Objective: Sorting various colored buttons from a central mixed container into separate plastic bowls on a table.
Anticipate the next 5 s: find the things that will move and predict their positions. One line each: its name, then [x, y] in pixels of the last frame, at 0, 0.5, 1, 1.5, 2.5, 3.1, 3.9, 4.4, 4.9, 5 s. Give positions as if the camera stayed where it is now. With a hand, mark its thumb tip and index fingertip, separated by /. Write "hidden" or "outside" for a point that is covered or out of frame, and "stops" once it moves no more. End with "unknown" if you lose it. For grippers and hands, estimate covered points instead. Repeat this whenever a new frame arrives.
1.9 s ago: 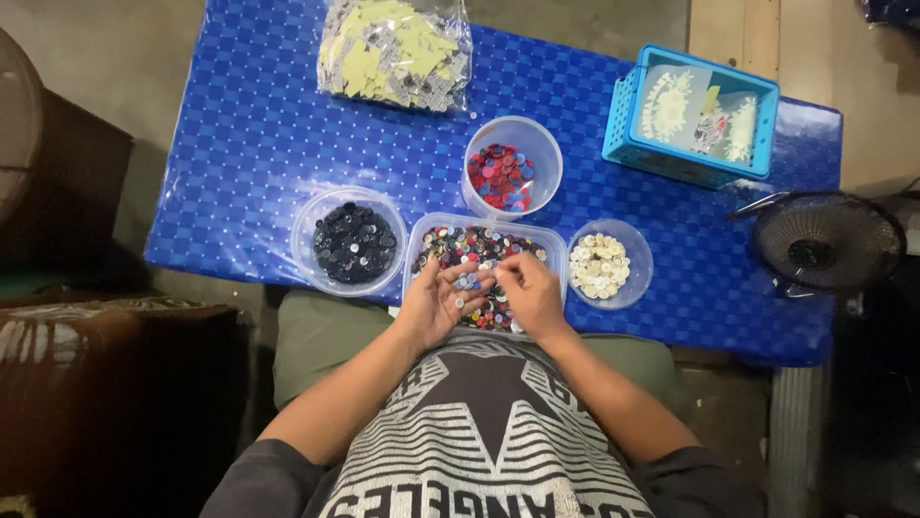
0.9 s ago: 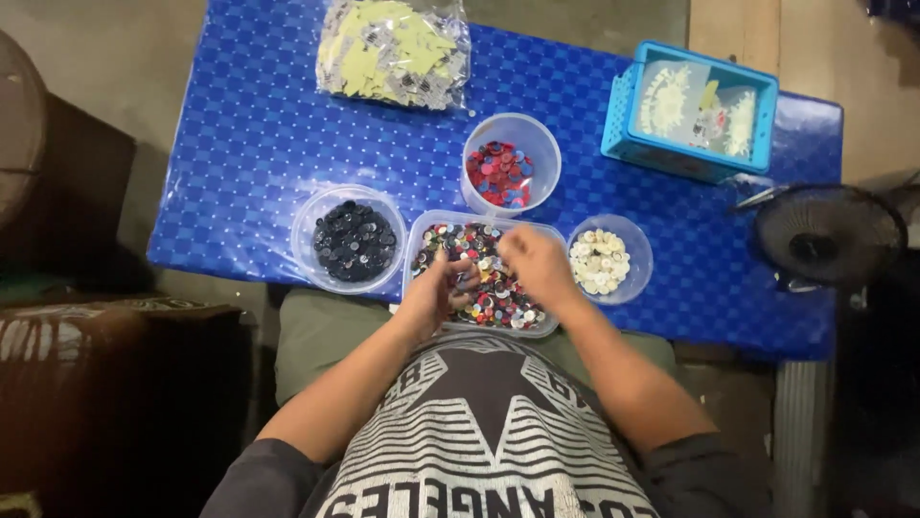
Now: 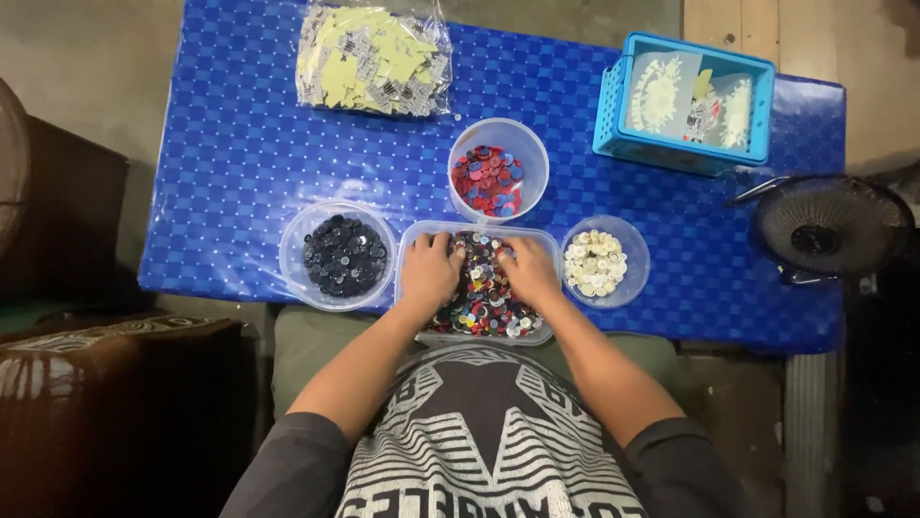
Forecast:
cream button: hidden hidden hidden hidden hidden [508, 294] [514, 291] [504, 298] [520, 294] [536, 291]
left hand: [460, 251]/[444, 237] [470, 264]/[459, 252] [467, 283]/[463, 290] [446, 298]/[430, 290] [435, 255]/[435, 257] [436, 268]/[435, 266] [431, 269]/[431, 269] [452, 281]/[453, 267] [454, 279]/[455, 275] [478, 281]/[470, 274]
right hand: [498, 256]/[502, 240] [487, 280]/[483, 256] [497, 306]/[491, 295] [509, 308]/[535, 289] [479, 273]/[480, 262] [513, 285]/[509, 280] [515, 288]/[510, 282] [508, 295]/[504, 292] [527, 290]/[523, 290] [538, 289]/[536, 286]

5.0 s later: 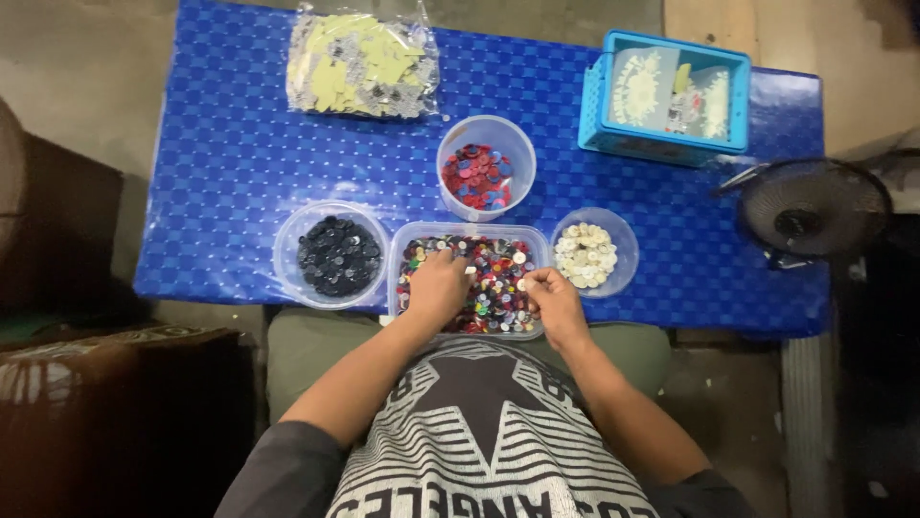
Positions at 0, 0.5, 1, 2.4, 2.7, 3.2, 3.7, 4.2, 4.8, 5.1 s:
left hand: [470, 277]/[461, 270] [446, 269]/[445, 270] [412, 282]/[412, 277] [430, 292]/[430, 282] [431, 290]/[431, 281] [429, 290]/[429, 284] [432, 292]/[430, 286] [440, 302]/[430, 289] [444, 269]/[436, 275] [462, 263]/[459, 276]
right hand: [528, 281]/[526, 279] [574, 284]/[578, 266] [470, 259]/[470, 249] [517, 265]/[512, 258] [587, 264]/[585, 253] [521, 279]/[517, 279] [519, 278]/[517, 282] [559, 283]/[559, 265] [506, 271]/[513, 272] [498, 266]/[499, 265]

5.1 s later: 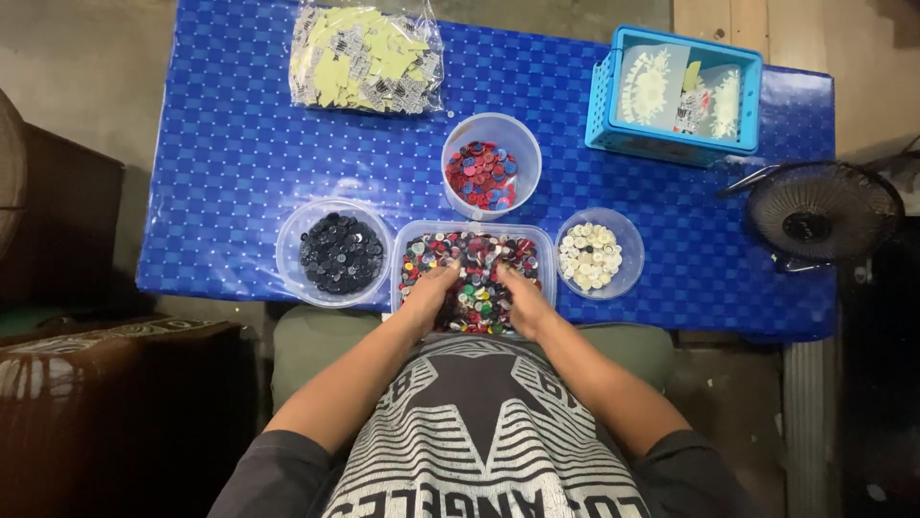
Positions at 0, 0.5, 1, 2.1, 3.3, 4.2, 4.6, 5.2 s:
left hand: [463, 261]/[460, 274] [452, 253]/[451, 258] [442, 274]/[438, 270] [451, 317]/[449, 308] [437, 289]/[442, 275] [444, 258]/[463, 262] [422, 250]/[472, 257] [420, 259]/[476, 269]
right hand: [500, 264]/[501, 263] [513, 272]/[499, 256] [524, 272]/[520, 260] [507, 289]/[502, 282] [506, 278]/[510, 256] [505, 290]/[502, 270] [488, 283]/[483, 275] [474, 288]/[478, 286]

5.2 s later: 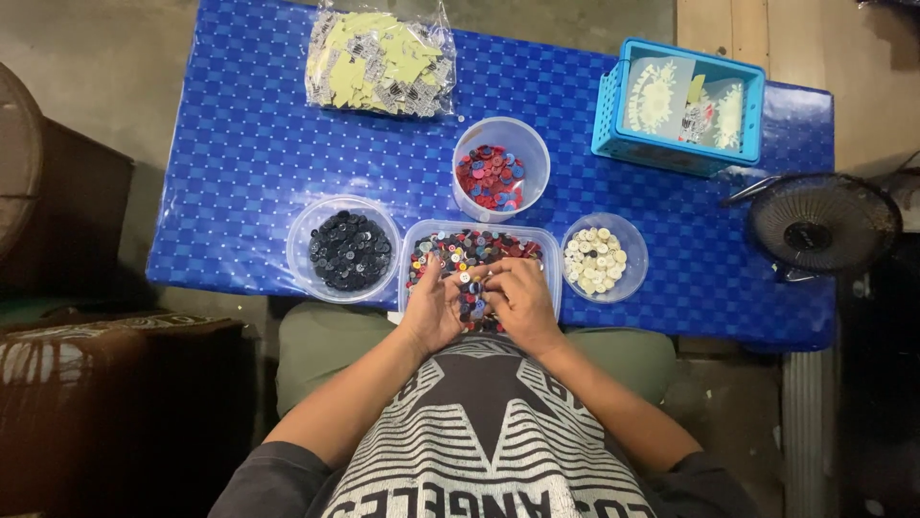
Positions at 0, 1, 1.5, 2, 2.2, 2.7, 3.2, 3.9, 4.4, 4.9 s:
right hand: [484, 287]/[488, 286] [541, 262]/[515, 250] [536, 259]/[513, 250] [484, 259]/[484, 242] [498, 288]/[495, 273] [491, 287]/[495, 288] [478, 302]/[483, 293] [502, 284]/[494, 289] [493, 282]/[490, 289] [557, 255]/[508, 262]

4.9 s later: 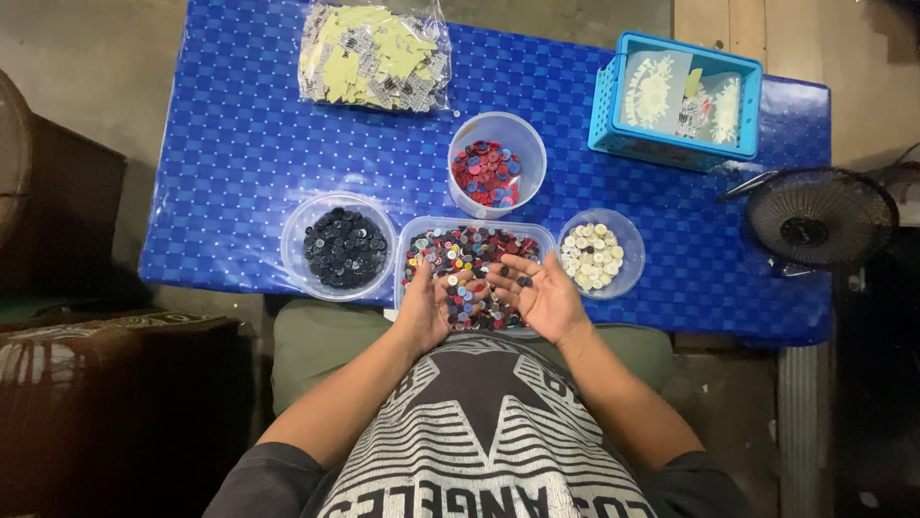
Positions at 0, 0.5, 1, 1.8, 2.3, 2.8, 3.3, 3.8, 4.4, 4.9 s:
right hand: [553, 250]/[504, 257] [439, 223]/[431, 209] [481, 288]/[477, 278] [471, 291]/[468, 285] [460, 289]/[468, 288] [493, 276]/[497, 277] [520, 256]/[489, 261] [501, 217]/[515, 182] [449, 286]/[457, 286] [465, 278]/[469, 282]

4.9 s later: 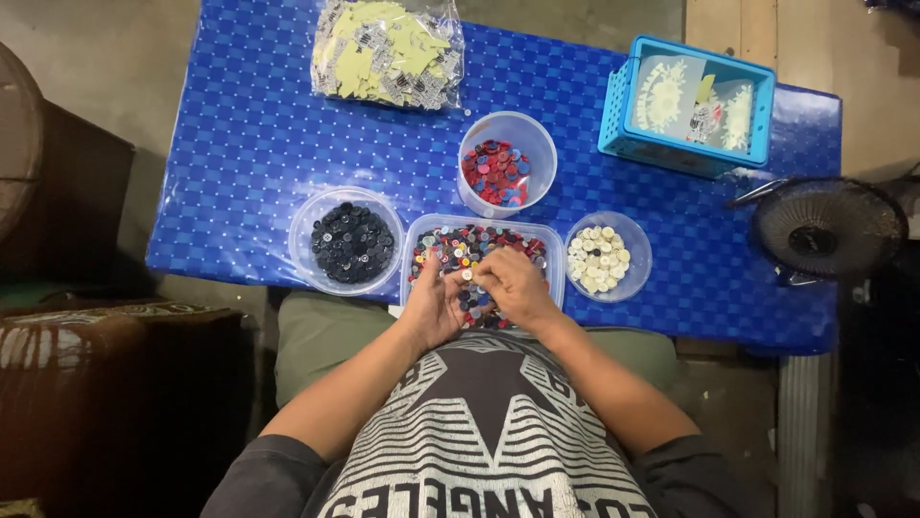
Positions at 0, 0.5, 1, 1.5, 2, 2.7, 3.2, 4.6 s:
left hand: [431, 249]/[489, 270] [426, 254]/[478, 268] [425, 255]/[480, 273] [421, 251]/[483, 267] [425, 256]/[477, 269] [425, 257]/[481, 271] [413, 254]/[471, 271] [414, 255]/[474, 266]
right hand: [473, 277]/[477, 281] [474, 276]/[472, 279] [459, 303]/[470, 295] [497, 274]/[486, 279] [467, 299]/[479, 298] [463, 293]/[468, 295] [509, 265]/[500, 271] [485, 288]/[480, 279]

